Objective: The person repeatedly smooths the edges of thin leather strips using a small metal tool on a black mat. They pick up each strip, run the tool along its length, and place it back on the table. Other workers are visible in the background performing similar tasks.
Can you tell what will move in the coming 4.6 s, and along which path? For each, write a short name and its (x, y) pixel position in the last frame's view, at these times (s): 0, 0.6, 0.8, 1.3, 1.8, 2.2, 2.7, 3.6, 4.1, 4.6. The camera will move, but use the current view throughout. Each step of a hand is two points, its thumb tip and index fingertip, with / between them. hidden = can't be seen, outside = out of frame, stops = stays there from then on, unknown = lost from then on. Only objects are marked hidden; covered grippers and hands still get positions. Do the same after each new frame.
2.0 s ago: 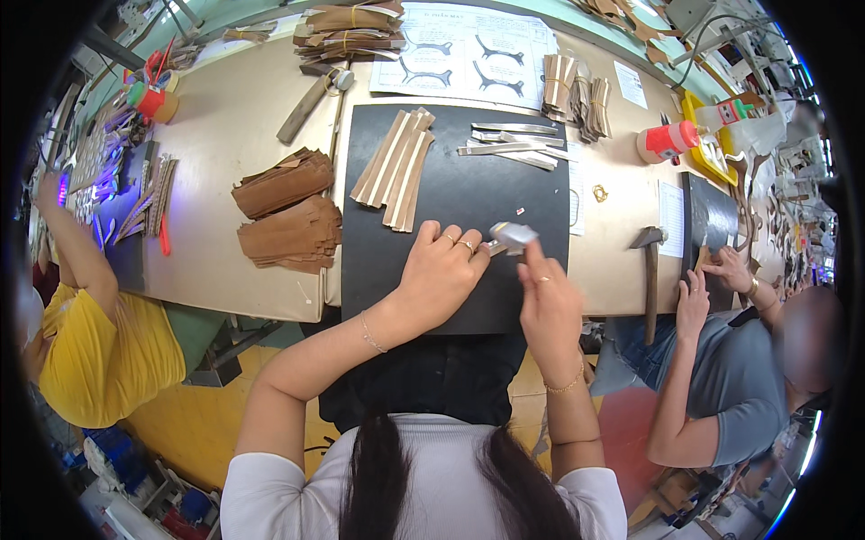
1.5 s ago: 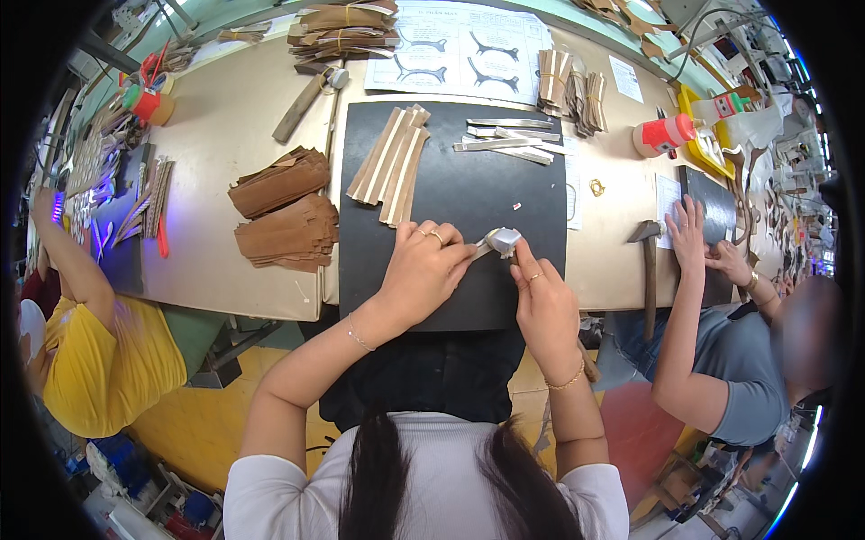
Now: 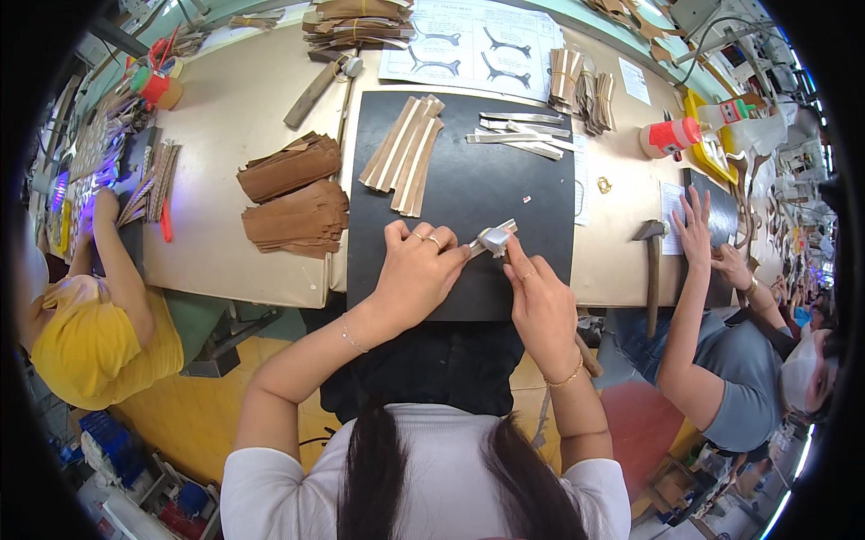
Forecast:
small metal-headed hammer: (493, 240) (510, 225) (510, 222) (501, 227) (486, 238) (479, 243) (474, 247) (471, 250) (579, 248) (529, 251)
narrow folded silver leather strip: (473, 250) (486, 234) (486, 234) (483, 237) (491, 234) (495, 233) (494, 233) (495, 235) (514, 234) (491, 240)
left hand: (462, 261)/(465, 253) (479, 245)/(482, 236) (474, 249)/(479, 241) (463, 253)/(470, 245) (458, 257)/(463, 249) (451, 260)/(455, 254) (449, 266)/(450, 253) (439, 282)/(445, 261) (469, 243)/(497, 245) (478, 251)/(486, 230)
right hand: (507, 268)/(506, 228) (520, 253)/(523, 215) (519, 254)/(523, 215) (509, 259)/(510, 218) (499, 266)/(498, 226) (494, 271)/(491, 230) (488, 275)/(483, 235) (482, 279)/(477, 238) (575, 275)/(581, 250) (534, 279)/(542, 243)

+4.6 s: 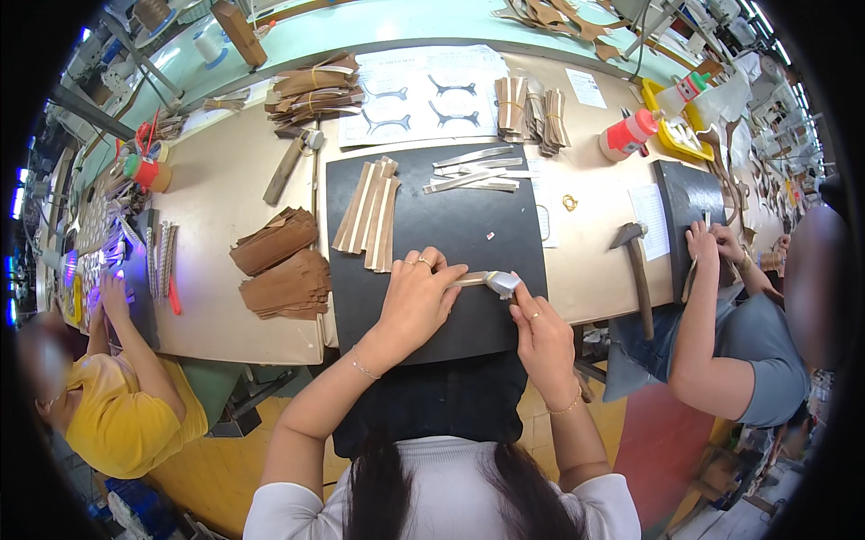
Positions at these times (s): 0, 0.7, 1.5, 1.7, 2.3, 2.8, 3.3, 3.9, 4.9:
small metal-headed hammer: (503, 283) (505, 282) (502, 273) (502, 268) (501, 270) (502, 261) (498, 266) stops
narrow folded silver leather strip: (468, 279) (473, 283) (449, 298) (449, 296) (470, 285) (476, 275) (474, 274) (470, 278) (469, 279)
left hand: (457, 291)/(461, 271) (471, 288)/(479, 274) (473, 297)/(480, 279) (474, 298)/(481, 278) (464, 296)/(472, 285) (473, 281)/(481, 269) (469, 286)/(476, 272) (463, 288)/(472, 278) (457, 293)/(464, 284)
right hand: (513, 309)/(513, 273) (515, 309)/(515, 273) (512, 301)/(512, 262) (514, 294)/(512, 257) (509, 300)/(509, 261) (514, 286)/(514, 251) (511, 290)/(511, 252) (506, 290)/(503, 253) (500, 295)/(498, 257)

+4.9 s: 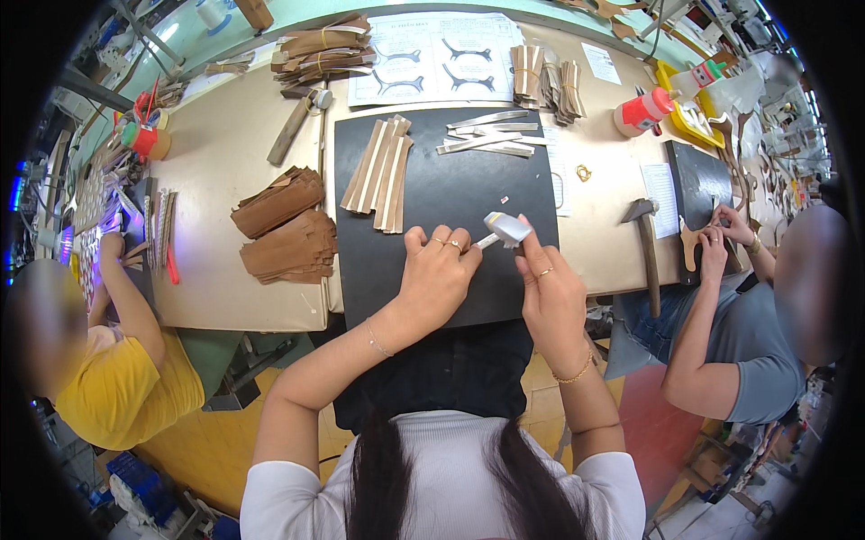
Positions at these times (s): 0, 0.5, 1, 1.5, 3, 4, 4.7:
small metal-headed hammer: (507, 228) (492, 237) (486, 246) (501, 230) (480, 239) (469, 248) (463, 250)
left hand: (467, 258)/(474, 249) (463, 264)/(467, 257) (457, 268)/(461, 257) (458, 261)/(467, 251) (458, 261)/(459, 256) (448, 266)/(447, 261) (444, 277)/(446, 265)
right hand: (512, 261)/(512, 221) (507, 265)/(505, 224) (500, 272)/(496, 233) (509, 262)/(508, 221) (499, 267)/(493, 226) (489, 274)/(478, 237) (480, 276)/(470, 238)

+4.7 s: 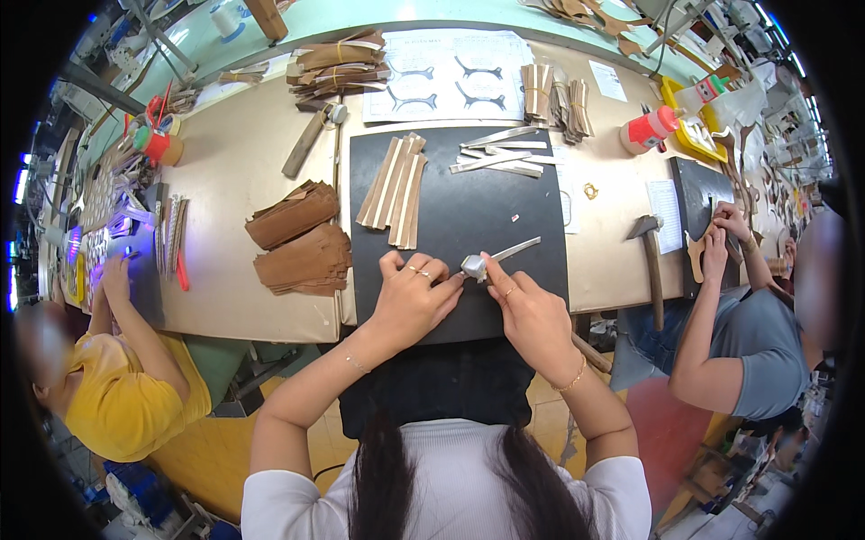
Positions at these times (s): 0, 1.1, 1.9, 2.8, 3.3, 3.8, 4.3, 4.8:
small metal-headed hammer: (474, 266) (477, 273) (479, 260) (533, 281) (527, 281) stops
narrow folded silver leather strip: (497, 256) (499, 260) (499, 249) (495, 175) (503, 145) (496, 116) (527, 131) (498, 151)
left hand: (454, 291)/(457, 280) (453, 312)/(457, 288) (458, 302)/(456, 287) (503, 225)/(515, 183) (476, 147)/(482, 135) (477, 110)/(475, 107) (532, 134)/(532, 116) (424, 167)/(412, 147)
right hand: (491, 291)/(481, 254) (492, 298)/(482, 260) (496, 289)/(491, 244) (538, 302)/(544, 270) (534, 303)/(537, 272) (535, 304)/(534, 278) stops

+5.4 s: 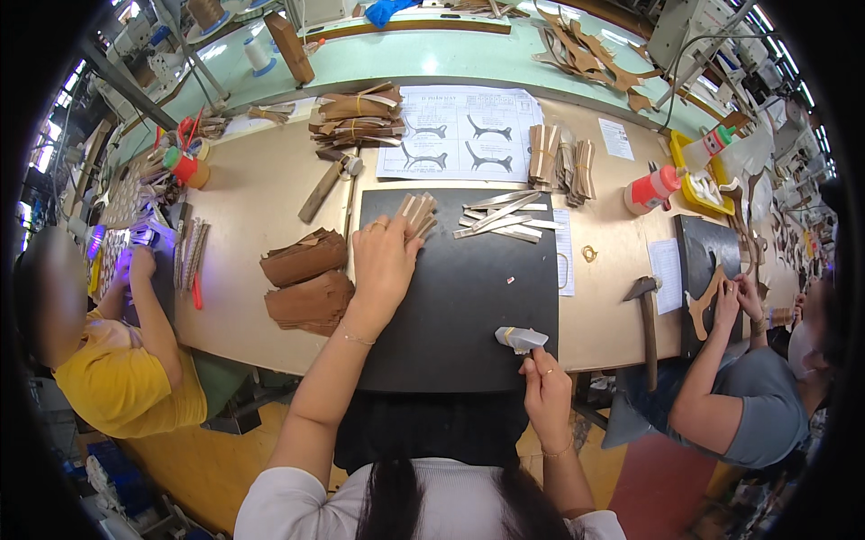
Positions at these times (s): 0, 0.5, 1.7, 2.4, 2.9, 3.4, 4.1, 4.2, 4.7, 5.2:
small metal-headed hammer: (522, 339) (523, 338) (522, 320) (512, 304) (506, 291) (505, 292) (491, 306) (491, 306) (487, 306) (481, 311)
tan leather strip with pale stripe: hidden hidden (481, 313) (484, 309) (486, 308) (482, 313) (473, 318) (471, 318) (469, 321) (466, 325)
left hand: (418, 243)/(406, 236) (422, 246)/(410, 245) (476, 317)/(484, 303) (475, 321)/(488, 299) (478, 325)/(489, 299) (469, 323)/(484, 310) (465, 325)/(475, 312) (463, 327)/(473, 315) (457, 332)/(466, 321) (454, 337)/(461, 326)
right hand: (528, 359)/(529, 340) (528, 359)/(531, 334) (531, 344)/(535, 312) (522, 330)/(524, 294) (517, 319)/(518, 280) (514, 321)/(517, 284) (503, 331)/(501, 294) (504, 331)/(501, 295) (496, 334)/(494, 297) (491, 339)/(487, 302)

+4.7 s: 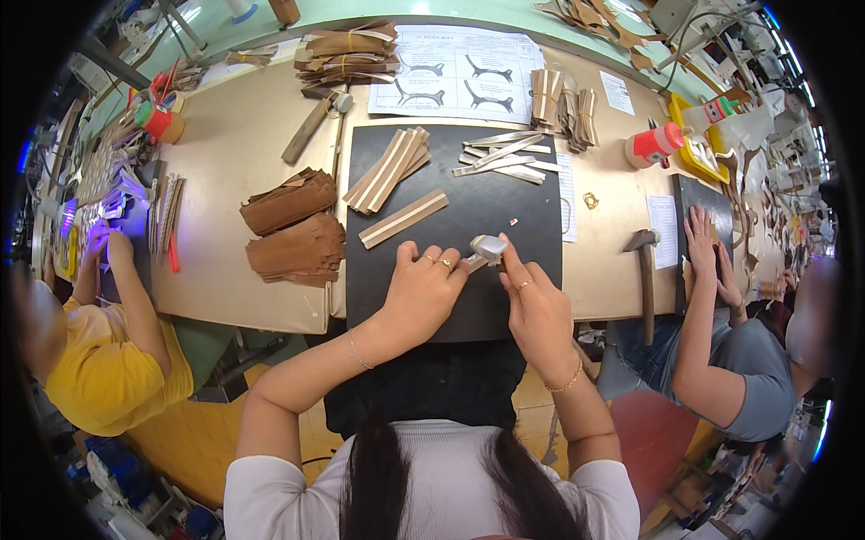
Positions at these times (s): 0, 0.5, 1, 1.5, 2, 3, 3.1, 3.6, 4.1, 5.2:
small metal-headed hammer: (489, 248) (483, 254) (471, 265) (466, 270) (461, 274) (450, 278) (442, 283) (444, 280) (441, 288) (543, 279)
tan leather strip with pale stripe: (468, 266) (464, 271) (455, 274) (453, 280) (452, 283) (453, 281) (457, 280) (458, 279) (463, 278) (465, 271)
left hand: (455, 278)/(464, 266) (451, 283)/(459, 272) (444, 288)/(453, 274) (438, 294)/(447, 278) (431, 298)/(441, 285) (423, 310)/(433, 295) (423, 310)/(433, 294) (416, 317)/(427, 298) (412, 326)/(421, 298) (453, 281)/(464, 272)
right hand: (499, 279)/(498, 239) (494, 284)/(490, 244) (488, 290)/(481, 251) (483, 293)/(473, 254) (480, 299)/(469, 259) (466, 305)/(454, 264) (464, 306)/(451, 266) (463, 308)/(447, 268) (464, 312)/(446, 273) (548, 305)/(552, 269)

